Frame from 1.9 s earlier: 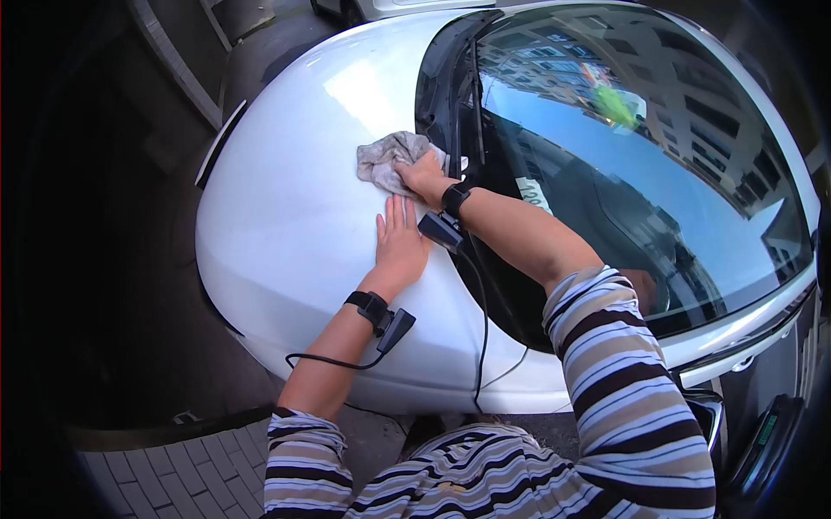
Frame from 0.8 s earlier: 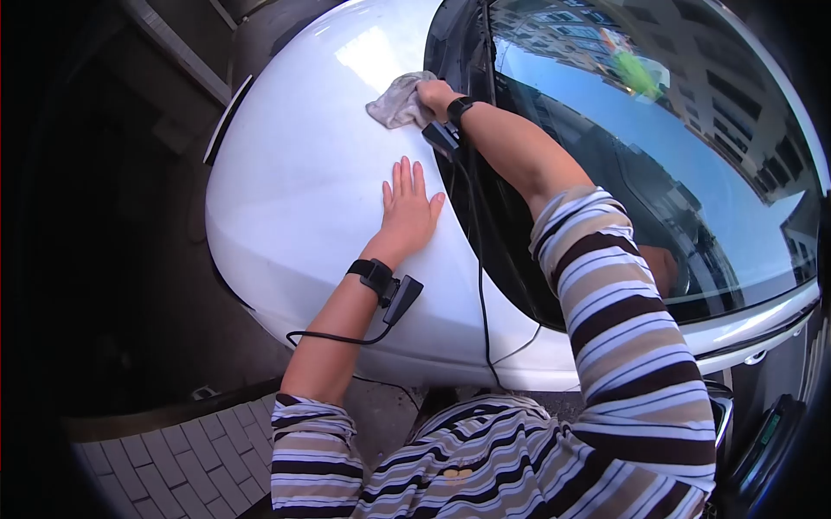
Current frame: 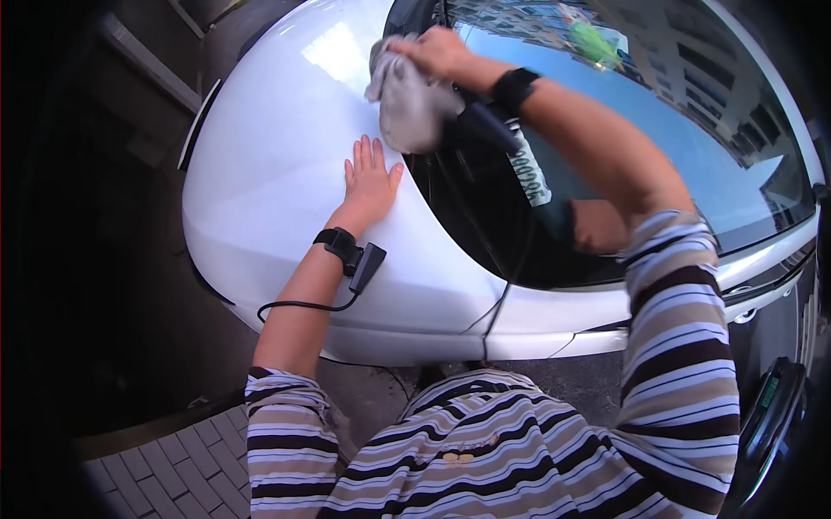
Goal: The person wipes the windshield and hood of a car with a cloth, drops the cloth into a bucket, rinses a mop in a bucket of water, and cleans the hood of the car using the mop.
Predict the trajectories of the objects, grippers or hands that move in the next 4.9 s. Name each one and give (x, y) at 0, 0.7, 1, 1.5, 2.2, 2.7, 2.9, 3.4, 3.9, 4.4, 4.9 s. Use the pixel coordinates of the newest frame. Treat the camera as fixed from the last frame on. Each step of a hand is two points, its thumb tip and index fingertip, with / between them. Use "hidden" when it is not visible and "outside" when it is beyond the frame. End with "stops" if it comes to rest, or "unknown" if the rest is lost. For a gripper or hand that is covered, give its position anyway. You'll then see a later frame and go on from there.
grey cleaning cloth: (406, 97) (537, 131) (509, 119) (504, 123) (501, 127) (497, 132) (496, 134) (498, 135) (521, 186) (454, 133) (484, 19)
right hand: (392, 49)/(416, 54) (493, 142)/(494, 134) (448, 165)/(438, 139) (464, 206)/(443, 182) (447, 218)/(436, 190) (451, 235)/(434, 201) (460, 244)/(439, 215) (458, 224)/(440, 201) (550, 232)/(539, 237) (466, 198)/(452, 174) (439, 34)/(466, 18)

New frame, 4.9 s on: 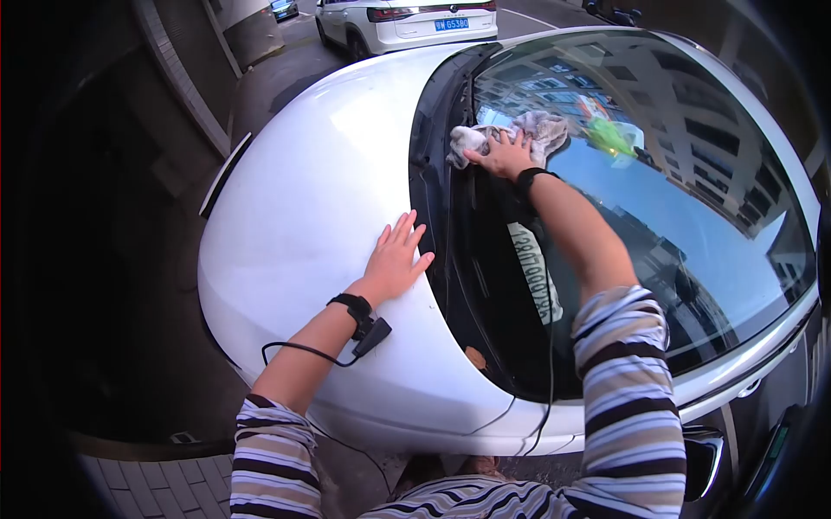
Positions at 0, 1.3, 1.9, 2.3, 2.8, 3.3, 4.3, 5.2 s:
grey cleaning cloth: (509, 138) (425, 148) (421, 159) (420, 182) (434, 165) (641, 215) (522, 116) (661, 132)
left hand: (428, 255)/(420, 227) (426, 256)/(418, 227) (437, 253)/(417, 203) (437, 252)/(404, 187) (447, 183)/(426, 162) (627, 218)/(674, 148) (553, 128)/(522, 115) (665, 166)/(651, 130)
right hand: (465, 154)/(491, 134) (441, 156)/(448, 137) (420, 184)/(423, 174) (418, 180)/(422, 172) (456, 119)/(467, 123) (693, 174)/(705, 149) (758, 328)/(769, 291) (786, 285)/(794, 255)

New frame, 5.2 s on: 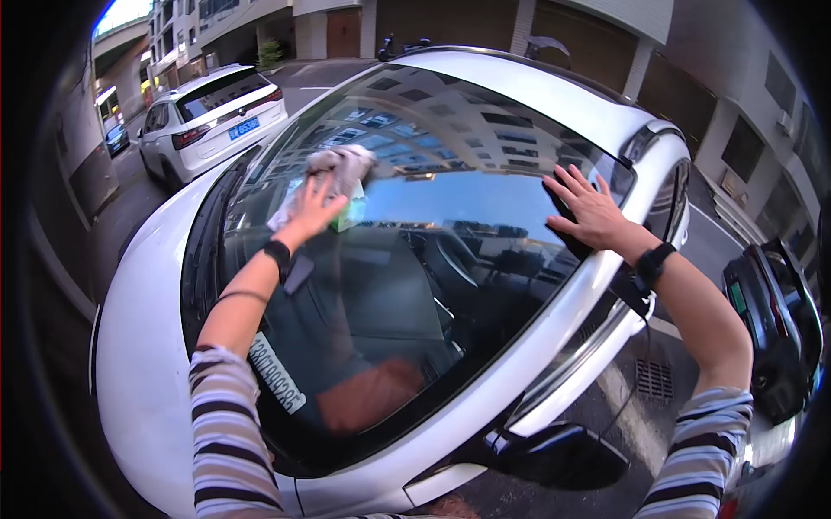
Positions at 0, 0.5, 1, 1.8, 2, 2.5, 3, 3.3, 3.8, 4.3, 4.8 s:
grey cleaning cloth: (332, 175) (363, 114) (486, 86) (477, 323) (375, 365) (490, 292) (323, 168) (227, 248) (321, 142) (409, 98) (386, 102)
left hand: (344, 204)/(328, 177) (393, 121)/(374, 108) (516, 107)/(501, 88) (472, 389)/(489, 355) (383, 426)/(388, 390) (503, 350)/(515, 312) (352, 176)/(336, 163) (251, 246)/(236, 242) (350, 145)/(338, 136) (442, 105)/(429, 93) (415, 113)/(402, 102)
right hand: (550, 220)/(549, 179) (556, 217)/(550, 180) (562, 213)/(562, 174) (571, 194)/(584, 164) (568, 193)/(583, 165) (566, 196)/(582, 165) (565, 196)/(580, 164) (565, 197)/(578, 165) (505, 163)/(508, 132) unknown

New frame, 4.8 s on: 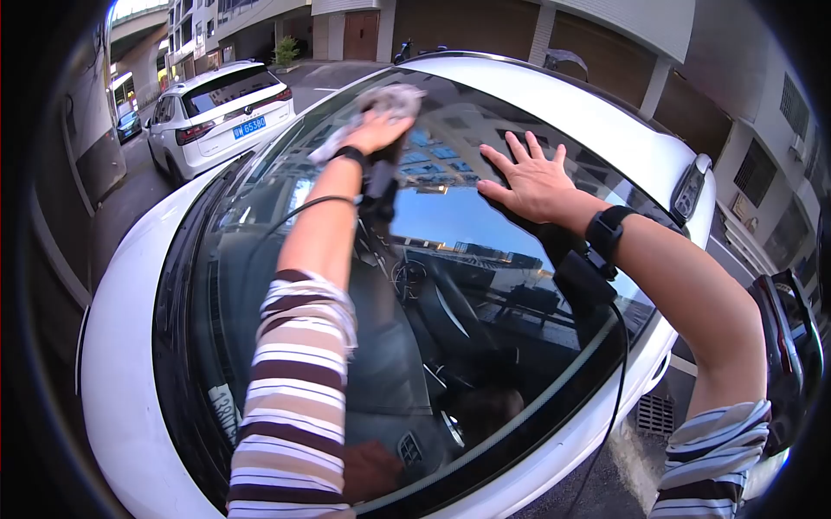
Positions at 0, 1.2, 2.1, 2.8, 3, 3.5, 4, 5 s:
grey cleaning cloth: (379, 114) (603, 385) (534, 463) outside hidden (163, 449) (181, 483) outside
left hand: (414, 130)/(400, 114) (611, 418)/(597, 364) (559, 477)/(572, 428) outside outside/(150, 515) (172, 470)/(164, 448) (186, 504)/(175, 488) unknown
right hand: (483, 186)/(492, 147) (720, 273)/(695, 266) (706, 393)/(669, 385) unknown

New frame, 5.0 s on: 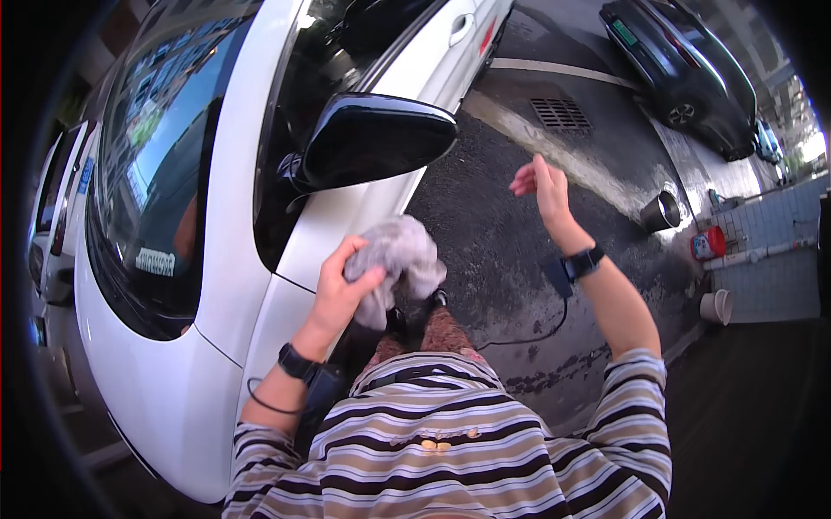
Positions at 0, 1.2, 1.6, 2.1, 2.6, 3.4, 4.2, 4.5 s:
grey cleaning cloth: (396, 262) (562, 201) (642, 216) (674, 211) (676, 205) (669, 204) stops
left hand: (384, 272)/(378, 257) (638, 176)/(640, 185) (710, 202)/(707, 207) (721, 203)/(721, 202) (719, 194)/(718, 194) (708, 188)/(702, 189) (735, 176)/(734, 177) (745, 173)/(743, 174)
right hand: (539, 155)/(520, 177) (689, 273)/(676, 275) (709, 302)/(701, 298) (731, 272)/(725, 270) (739, 234)/(734, 234) (745, 234)/(743, 235) (750, 232)/(747, 232) (747, 222)/(745, 222)

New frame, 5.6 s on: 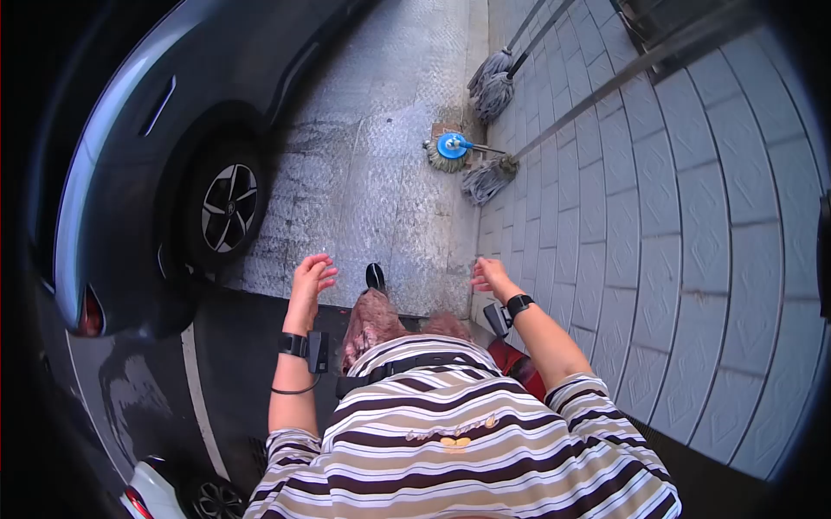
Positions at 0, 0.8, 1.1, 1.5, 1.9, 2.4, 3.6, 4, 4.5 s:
mop with round blue head and metal handle: (458, 145) (460, 153) (460, 165) (461, 170) (447, 160) (426, 160) (421, 330) (418, 363) (478, 403)
left hand: (323, 260)/(327, 255) (361, 107)/(362, 110) (382, 96)/(384, 100) (387, 98)/(388, 102) (388, 82)/(389, 88) (387, 64)/(380, 100) (467, 324)/(474, 322) (473, 377)/(468, 374) (496, 427)/(488, 424)
right hand: (479, 258)/(475, 267) (492, 136)/(497, 138) (496, 145)/(499, 149) (495, 144)/(497, 147) (479, 136)/(484, 140) (452, 181)/(464, 186) (350, 368)/(343, 381) (381, 393)/(368, 395) (435, 455)/(421, 457)

